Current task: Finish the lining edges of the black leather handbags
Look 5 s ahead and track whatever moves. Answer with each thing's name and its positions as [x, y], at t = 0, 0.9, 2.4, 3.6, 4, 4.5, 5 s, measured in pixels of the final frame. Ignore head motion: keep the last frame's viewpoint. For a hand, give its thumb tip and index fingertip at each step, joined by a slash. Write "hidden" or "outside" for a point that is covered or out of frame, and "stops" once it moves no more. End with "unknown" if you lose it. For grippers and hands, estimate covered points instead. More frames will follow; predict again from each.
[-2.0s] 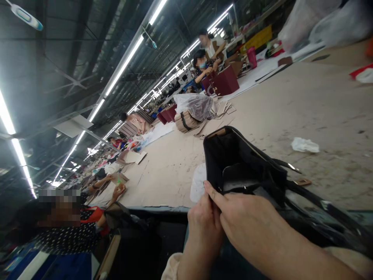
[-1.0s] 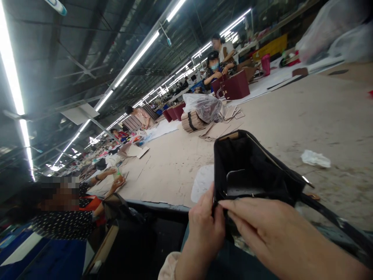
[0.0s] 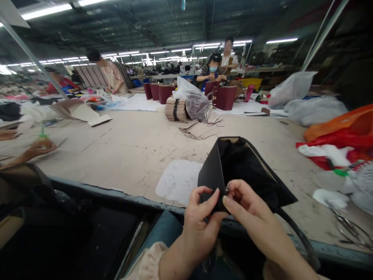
left hand: [222, 212]/[223, 192] [215, 211]/[219, 195] [217, 213]/[221, 197] stops
right hand: [226, 196]/[227, 195] [222, 192]/[220, 188] [224, 197]/[223, 185] [223, 208]/[223, 183] [225, 197]/[224, 179] [228, 208]/[225, 178] [225, 195]/[225, 176]

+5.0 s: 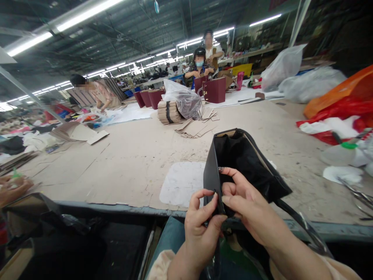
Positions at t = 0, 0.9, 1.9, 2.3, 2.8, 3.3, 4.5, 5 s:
right hand: [222, 194]/[220, 173] [222, 194]/[219, 171] [223, 197]/[219, 172] [229, 218]/[218, 173] [231, 202]/[225, 194] [231, 207]/[219, 191] [223, 201]/[218, 193] unknown

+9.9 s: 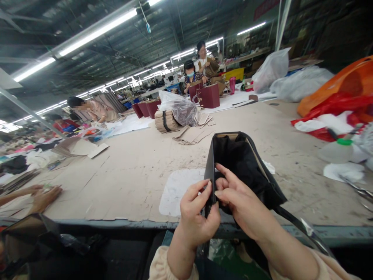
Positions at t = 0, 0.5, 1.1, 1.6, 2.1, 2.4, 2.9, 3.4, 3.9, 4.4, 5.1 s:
black leather handbag: [238, 173] [238, 174] [238, 174] [236, 174] [235, 174] [236, 173] [235, 174] [236, 174] [234, 173] [235, 174] [230, 176]
left hand: [213, 205]/[217, 187] [213, 205]/[215, 185] [212, 206]/[216, 186] [211, 203]/[214, 185] [210, 202]/[214, 184] [211, 204]/[214, 185] [210, 202]/[213, 184] [212, 205]/[214, 184] [211, 202]/[214, 184] [209, 203]/[212, 183] [199, 196]/[203, 183]
right hand: [216, 190]/[215, 165] [220, 202]/[214, 165] [216, 200]/[213, 166] [217, 193]/[213, 166] [216, 197]/[212, 167] [214, 198]/[212, 166] [215, 192]/[212, 166] [215, 205]/[212, 168] [214, 192]/[212, 167] [217, 206]/[212, 167] [210, 209]/[209, 164]

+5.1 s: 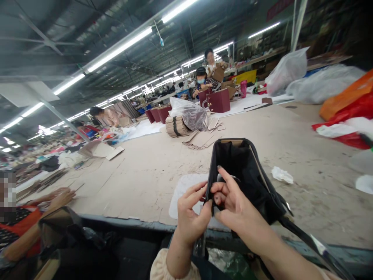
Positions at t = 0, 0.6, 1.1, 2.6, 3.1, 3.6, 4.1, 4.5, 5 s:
black leather handbag: [240, 183] [239, 187] [240, 187] [239, 195] [243, 199] [247, 202] [248, 204] [244, 204] [241, 207]
left hand: [209, 202]/[213, 189] [203, 191]/[206, 205] [203, 194]/[194, 212] [227, 162]/[223, 152] [209, 171]/[204, 174] [254, 185]/[247, 175] [253, 182]/[257, 175] [254, 185]/[252, 182] [240, 182]/[238, 175]
right hand: [219, 215]/[219, 170] [219, 212]/[213, 170] [258, 187]/[273, 154] [260, 186]/[259, 169] [269, 188]/[261, 169] [263, 191]/[253, 163] [268, 192]/[257, 174] [268, 194]/[258, 181] [269, 192]/[258, 182]

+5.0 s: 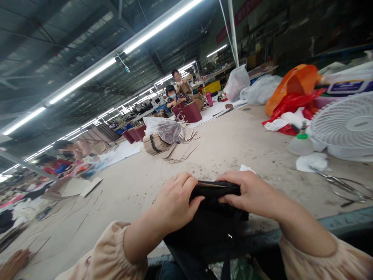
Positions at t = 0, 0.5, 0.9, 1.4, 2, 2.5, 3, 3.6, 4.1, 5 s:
black leather handbag: [204, 219] [205, 217] [204, 215] [205, 214] [206, 216] [205, 214] [204, 214] [204, 211] [201, 213] [198, 213]
left hand: [201, 195]/[199, 188] [206, 189]/[203, 195] [205, 186]/[200, 193] [206, 185]/[200, 192] [206, 184]/[201, 190] [203, 184]/[198, 187] [195, 179]/[191, 184] [195, 176]/[190, 181] [195, 175]/[190, 179] [182, 176]/[178, 182]
right hand: [225, 198]/[216, 190] [217, 195]/[219, 194] [215, 190]/[213, 189] [216, 186]/[214, 190] [216, 189]/[215, 190] [214, 183]/[212, 184] [214, 180]/[214, 183] [213, 178]/[215, 179] [211, 177]/[214, 160] [202, 176]/[206, 180]

